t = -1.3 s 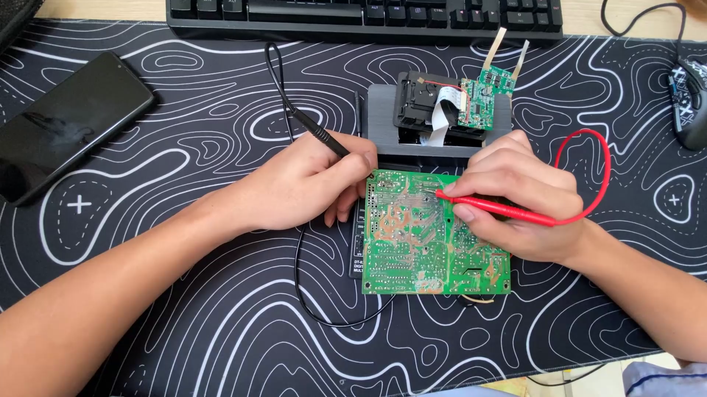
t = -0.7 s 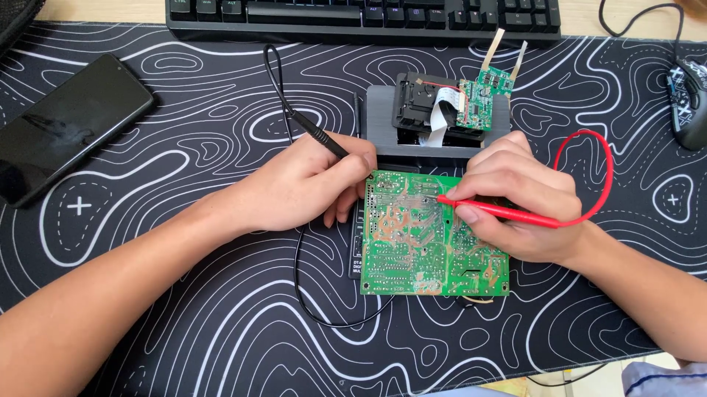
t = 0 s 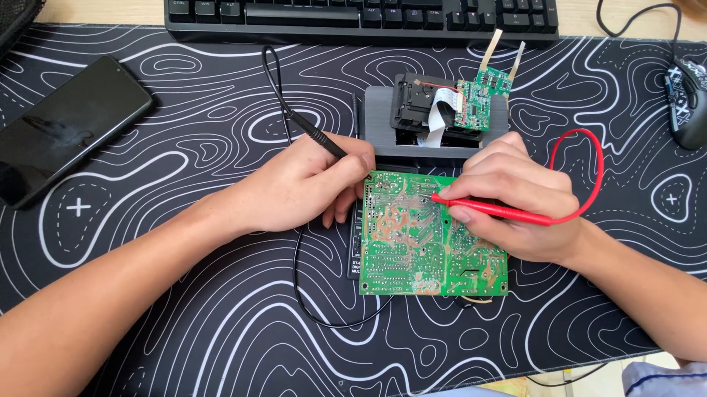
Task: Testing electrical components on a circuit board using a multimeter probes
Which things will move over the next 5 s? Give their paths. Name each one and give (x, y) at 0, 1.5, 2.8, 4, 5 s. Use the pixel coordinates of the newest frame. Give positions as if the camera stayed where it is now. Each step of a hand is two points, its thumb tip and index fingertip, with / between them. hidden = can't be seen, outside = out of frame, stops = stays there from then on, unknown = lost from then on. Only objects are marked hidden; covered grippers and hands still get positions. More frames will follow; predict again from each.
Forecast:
red multimeter probe: (493, 210) (490, 205) (495, 206) (497, 208) (507, 209)
right hand: (449, 209)/(444, 195) (445, 212)/(439, 190) (452, 204)/(446, 193) (456, 203)/(449, 194) (465, 198)/(455, 196)

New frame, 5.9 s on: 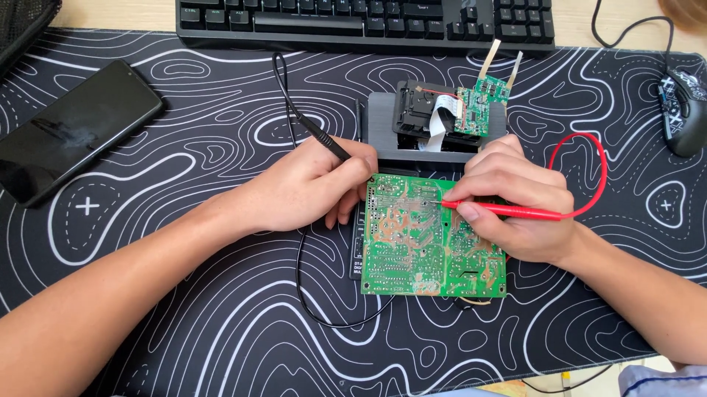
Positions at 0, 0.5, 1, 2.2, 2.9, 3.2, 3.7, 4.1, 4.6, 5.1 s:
red multimeter probe: (502, 210) (493, 249) (475, 276) (472, 247) (473, 243) (476, 243) (476, 241) (478, 237) (484, 233) (478, 238)
right hand: (459, 204)/(451, 198) (446, 239)/(439, 230) (431, 266)/(430, 258) (432, 245)/(425, 237) (434, 239)/(425, 228) (436, 237)/(429, 227) (437, 234)/(431, 226) (439, 230)/(434, 220) (444, 222)/(438, 215) (439, 229)/(434, 219)

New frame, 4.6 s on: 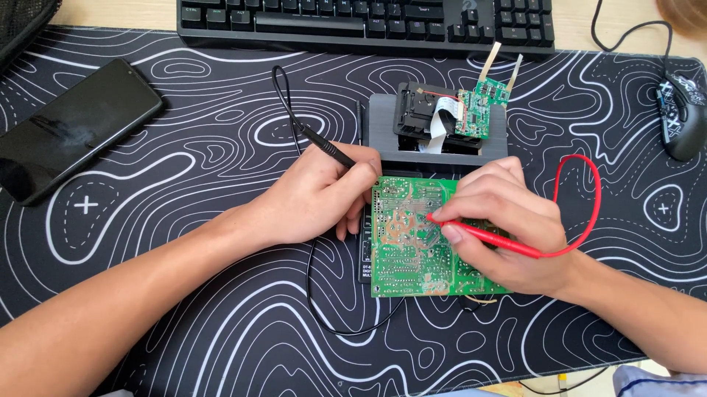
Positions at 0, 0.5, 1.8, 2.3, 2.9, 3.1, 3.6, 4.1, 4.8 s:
right hand: (444, 225)/(438, 218) (439, 231)/(434, 221) (458, 227)/(447, 219) (457, 230)/(442, 226) (458, 232)/(442, 231) (459, 234)/(441, 233) (459, 239)/(442, 240) (462, 241)/(444, 244) (466, 236)/(447, 240)

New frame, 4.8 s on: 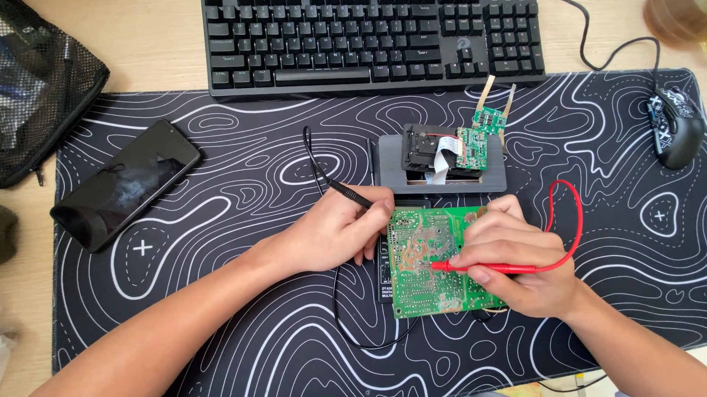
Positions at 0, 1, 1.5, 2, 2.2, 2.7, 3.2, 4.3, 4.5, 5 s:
black multimeter probe: (351, 194) (352, 195) (352, 194) (359, 181) (360, 179) (363, 177) (362, 171) (356, 161) (351, 165) (365, 180)
left hand: (387, 205)/(387, 237) (388, 205)/(387, 237) (389, 204)/(387, 237) (392, 199)/(387, 236) (392, 197)/(387, 235) (392, 197)/(386, 236) (393, 192)/(384, 242) (385, 180)/(370, 207) (381, 181)/(348, 205) (390, 198)/(359, 212)
right hand: (470, 267)/(454, 269) (471, 263)/(454, 263) (465, 264)/(453, 262) (456, 266)/(449, 261) (454, 267)/(446, 261) (445, 276)/(439, 268) (448, 271)/(442, 264) (458, 269)/(450, 259) stops

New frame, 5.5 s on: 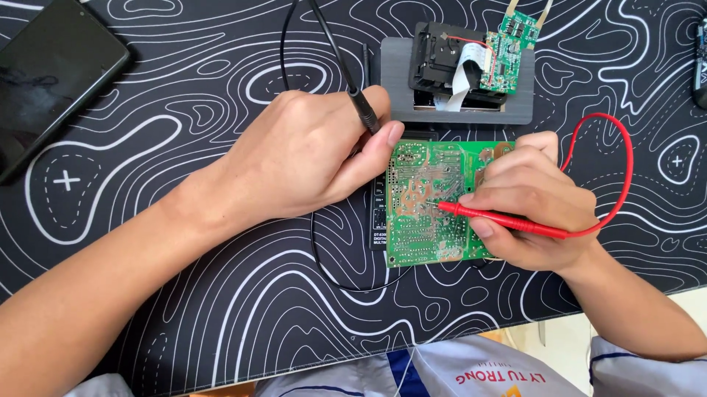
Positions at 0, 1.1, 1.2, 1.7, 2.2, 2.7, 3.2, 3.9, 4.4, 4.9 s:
red multimeter probe: (503, 219) (501, 217) (500, 217) (507, 208) (509, 201) (514, 194) (499, 202) (482, 196) stops
black multimeter probe: (363, 110) (367, 138) (370, 138) (371, 139) (369, 140) (367, 146) (369, 142) (367, 142) (366, 148) (364, 141)
left hand: (393, 131)/(362, 135) (399, 153)/(346, 175) (400, 153)/(344, 177) (399, 154)/(330, 189) (399, 152)/(341, 194) (397, 150)/(351, 190) (397, 148)/(347, 192) (397, 157)/(346, 179) (397, 154)/(360, 175) (399, 151)/(362, 174)
right hand: (473, 214)/(465, 206) (472, 215)/(466, 203) (471, 215)/(466, 202) (477, 202)/(467, 192) (480, 193)/(471, 184) (484, 187)/(473, 178) (469, 197)/(462, 186) (447, 198)/(442, 185) (448, 193)/(440, 185) (453, 197)/(442, 188)

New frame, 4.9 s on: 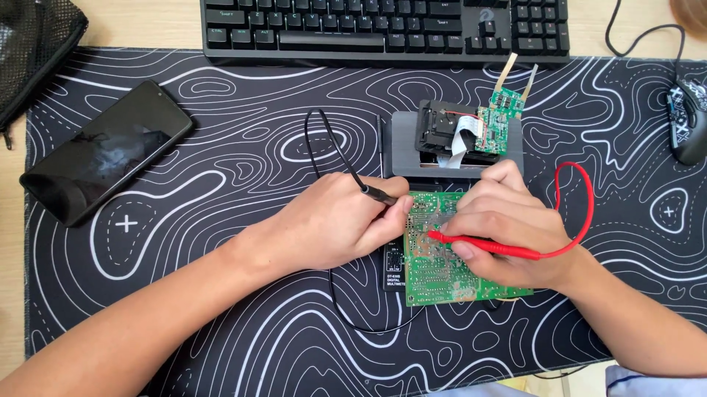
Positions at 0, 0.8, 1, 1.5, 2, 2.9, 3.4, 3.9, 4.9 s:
red multimeter probe: (484, 245) (485, 228) (487, 229) (483, 231) (486, 230) (472, 217) (464, 222) stops
black multimeter probe: (379, 195) (379, 194) (379, 194) (379, 192) (378, 192) (380, 191) (383, 197) (393, 206) (386, 197)
right hand: (455, 242)/(446, 235) (454, 231)/(450, 224) (456, 233)/(453, 227) (454, 238)/(447, 229) (454, 233)/(449, 226) (440, 234)/(443, 213) (434, 233)/(421, 216) stops

